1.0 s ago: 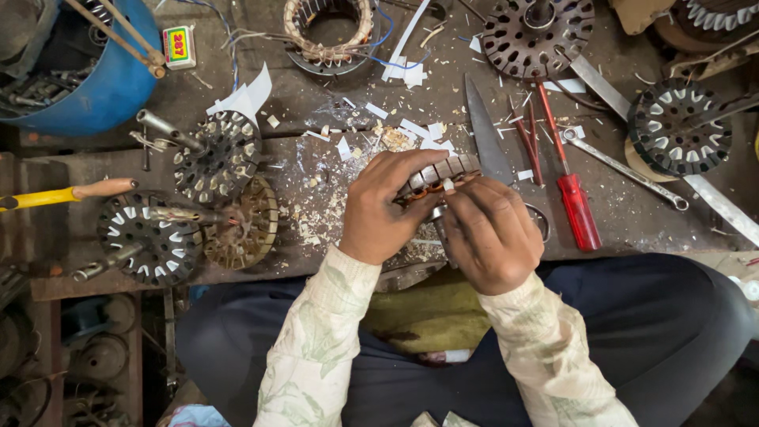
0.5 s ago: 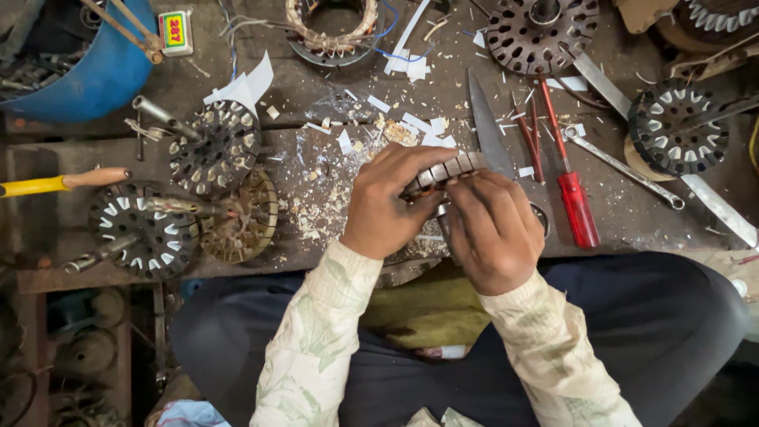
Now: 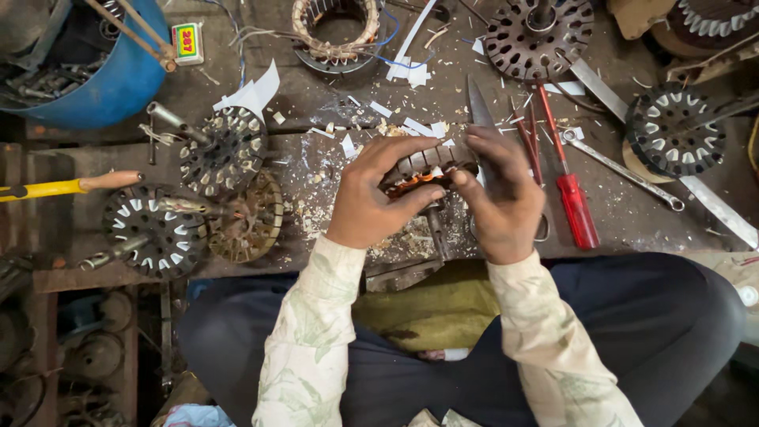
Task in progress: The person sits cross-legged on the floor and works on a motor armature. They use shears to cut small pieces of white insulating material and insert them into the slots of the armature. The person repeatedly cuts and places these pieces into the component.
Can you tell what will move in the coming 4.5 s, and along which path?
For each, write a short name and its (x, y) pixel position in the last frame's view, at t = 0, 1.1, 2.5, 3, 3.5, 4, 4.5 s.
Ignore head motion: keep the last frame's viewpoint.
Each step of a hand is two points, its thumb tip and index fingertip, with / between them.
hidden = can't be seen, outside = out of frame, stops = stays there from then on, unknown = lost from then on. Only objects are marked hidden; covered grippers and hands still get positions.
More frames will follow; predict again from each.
copper-wound motor armature with shaft: (429, 173) (428, 173) (421, 169) (421, 172) (413, 170) stops
large metal shears: (487, 128) (487, 128) (487, 128) (487, 128) (489, 159) (548, 129) (556, 176)
left hand: (437, 189)/(429, 145) (427, 178)/(425, 146) (420, 186)/(424, 142) (420, 184)/(425, 145) (422, 179)/(410, 143) (428, 190)/(413, 151) (431, 181)/(413, 144)
right hand: (453, 176)/(470, 142) (441, 177)/(457, 150) (441, 181)/(439, 170) (452, 194)/(432, 169) (475, 148)/(501, 122) (542, 134)/(552, 104) (549, 179)/(536, 157)

